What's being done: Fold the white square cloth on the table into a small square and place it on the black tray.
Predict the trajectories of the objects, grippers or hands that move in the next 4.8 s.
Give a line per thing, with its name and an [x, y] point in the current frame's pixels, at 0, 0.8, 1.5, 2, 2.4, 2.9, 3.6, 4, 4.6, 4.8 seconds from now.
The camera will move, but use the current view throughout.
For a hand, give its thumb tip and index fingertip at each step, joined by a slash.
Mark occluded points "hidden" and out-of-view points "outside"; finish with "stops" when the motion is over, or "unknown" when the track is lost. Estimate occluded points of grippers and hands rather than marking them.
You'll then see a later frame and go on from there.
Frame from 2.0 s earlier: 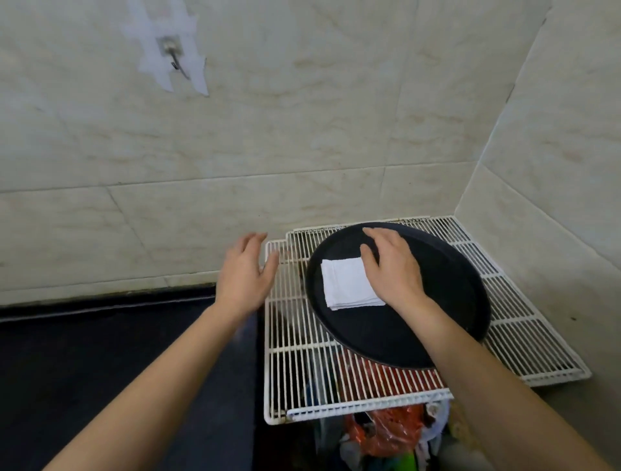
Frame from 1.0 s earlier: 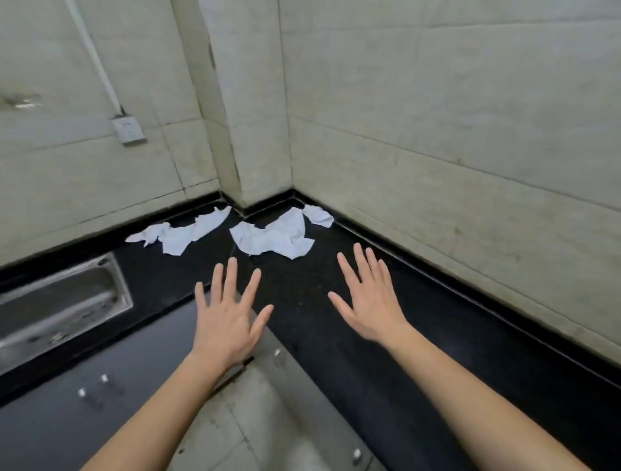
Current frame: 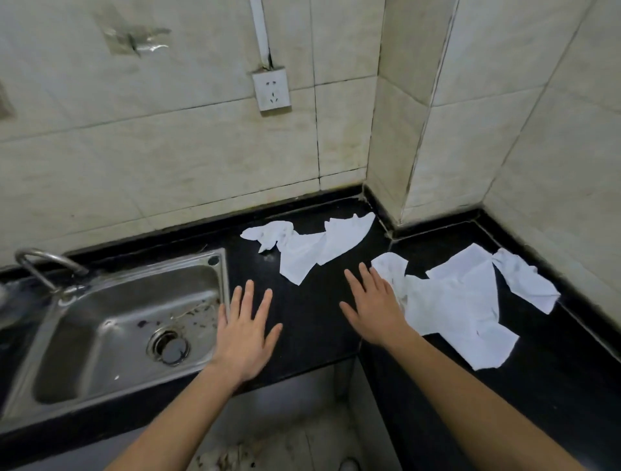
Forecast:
white square cloth: [300, 254] [295, 272] [268, 268] [291, 251] [277, 248] [284, 321] [284, 308] [285, 309] [275, 311] [281, 306]
left hand: [280, 320]/[267, 285] [274, 307]/[277, 298] [237, 250]/[239, 252] [241, 232]/[241, 225] [234, 250]/[234, 241] [239, 366]/[246, 360] [240, 289]/[238, 290] [241, 290]/[240, 291] [254, 314]/[254, 305] [260, 309]/[261, 295]
right hand: [343, 298]/[351, 266] [316, 287]/[321, 271] [305, 242]/[304, 240] [320, 211]/[318, 210] [317, 245]/[315, 240] [325, 340]/[318, 339] [310, 276]/[311, 274] [310, 273]/[313, 272] [283, 305]/[279, 289] [291, 300]/[289, 287]

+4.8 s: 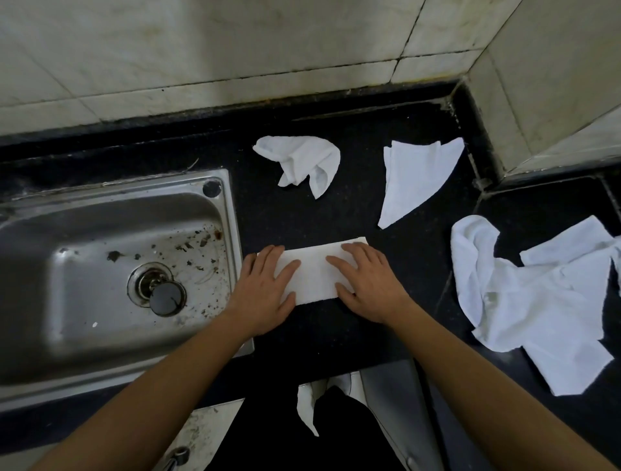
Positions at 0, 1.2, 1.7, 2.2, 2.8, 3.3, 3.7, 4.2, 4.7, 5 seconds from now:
white square cloth: [313, 272] [332, 270] [286, 280] [272, 282] [286, 278] [288, 279] [289, 289] [286, 277] [360, 264] [469, 339]
left hand: [292, 293]/[290, 264] [328, 292]/[310, 246] [239, 264]/[242, 257] [249, 281]/[249, 264] [268, 297]/[265, 257] [274, 293]/[269, 252] [295, 255]/[324, 247] [289, 250]/[296, 245] [347, 239]/[350, 235] [457, 315]/[463, 312]
right hand: [337, 283]/[332, 257] [365, 263]/[362, 259] [297, 271]/[301, 255] [279, 278]/[280, 261] [301, 297]/[305, 258] [305, 294]/[317, 267] [312, 297]/[322, 292] [309, 273]/[312, 274] [405, 274]/[404, 271] [521, 368]/[519, 368]

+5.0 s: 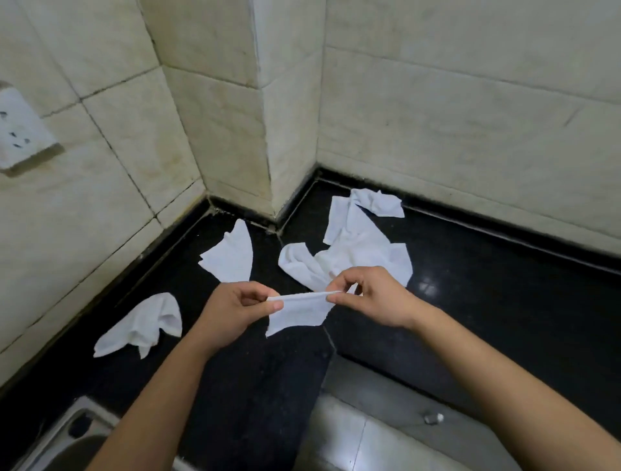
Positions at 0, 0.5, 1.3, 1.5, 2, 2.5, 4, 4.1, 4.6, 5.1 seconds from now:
white square cloth: [299, 311] outside outside outside outside outside outside outside outside hidden
left hand: [281, 307]/[281, 302] [613, 364]/outside outside outside outside outside outside outside outside outside
right hand: [330, 297]/[330, 298] outside outside outside outside outside outside outside outside outside

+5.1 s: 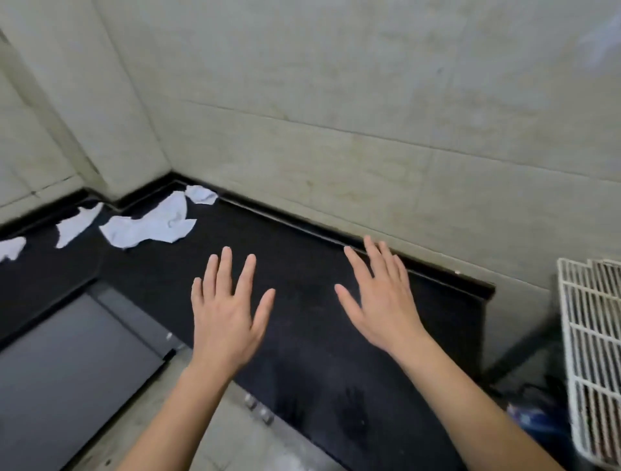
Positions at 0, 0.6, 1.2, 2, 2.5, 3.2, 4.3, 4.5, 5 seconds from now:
white square cloth: [78, 224] [78, 224] [78, 224] [78, 224] [72, 232] [49, 236] [10, 239] [32, 273] [34, 282]
left hand: [268, 293]/[248, 263] outside outside [5, 238]/outside [45, 235]/[59, 224] [20, 238]/[24, 236] outside outside outside
right hand: [341, 284]/[352, 245] [60, 276]/[74, 239] [15, 221]/[23, 200] [37, 231]/[52, 222] [57, 251]/[59, 253] [71, 235]/[67, 233] [42, 226]/[40, 225] [62, 272]/[63, 273] [68, 277]/[68, 276]

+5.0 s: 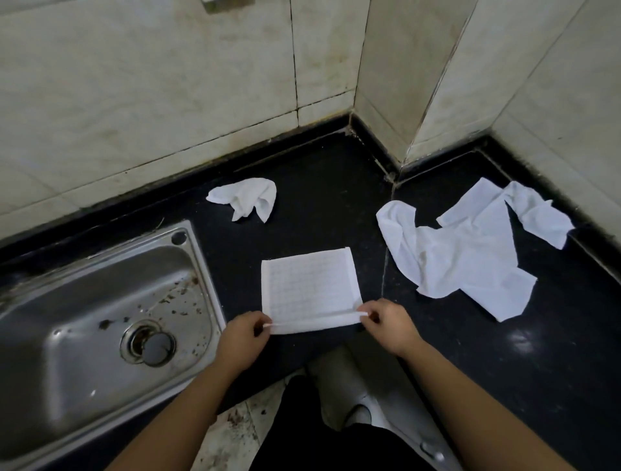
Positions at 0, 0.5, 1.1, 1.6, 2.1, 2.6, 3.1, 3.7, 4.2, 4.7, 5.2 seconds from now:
white square cloth: [310, 290] [309, 277] [308, 273] [307, 274] [307, 275] [302, 277] [307, 276] [310, 284] [308, 269] [344, 171] [318, 295]
left hand: [267, 327]/[270, 324] [261, 267]/[259, 265] [261, 262]/[257, 261] [266, 288]/[257, 283] [272, 291]/[261, 280] [284, 297]/[283, 274] [273, 298]/[270, 279] [337, 250]/[359, 250] [331, 233]/[335, 231] [318, 185]/[318, 179] [296, 348]/[301, 349]
right hand: [363, 319]/[358, 312] [348, 255]/[348, 252] [346, 245]/[346, 241] [354, 275]/[360, 267] [351, 279]/[355, 264] [322, 288]/[319, 265] [339, 290]/[341, 271] [352, 293]/[353, 294] [354, 257]/[358, 255] [367, 193]/[367, 189] [344, 341]/[343, 337]

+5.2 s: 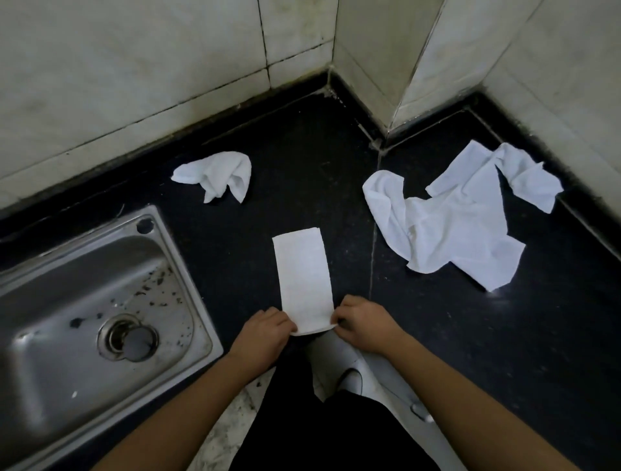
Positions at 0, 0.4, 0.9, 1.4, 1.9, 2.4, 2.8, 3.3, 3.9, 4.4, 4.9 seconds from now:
white square cloth: [305, 281] [301, 263] [299, 253] [298, 251] [297, 258] [299, 262] [299, 262] [297, 267] [307, 247] [317, 203] [411, 274]
left hand: [285, 337]/[290, 337] [280, 269]/[275, 261] [275, 239]/[271, 234] [282, 259]/[269, 257] [284, 272]/[270, 259] [286, 282]/[280, 247] [285, 274]/[279, 243] [304, 238]/[329, 233] [298, 232]/[307, 222] [307, 198]/[309, 193] [412, 247]/[417, 249]
right hand: [335, 326]/[333, 321] [323, 259]/[322, 254] [316, 229]/[317, 227] [318, 251]/[325, 245] [318, 264]/[325, 249] [316, 271]/[314, 241] [319, 271]/[323, 241] [319, 277]/[327, 275] [318, 274]/[326, 259] [355, 214]/[343, 219] [436, 275]/[426, 268]

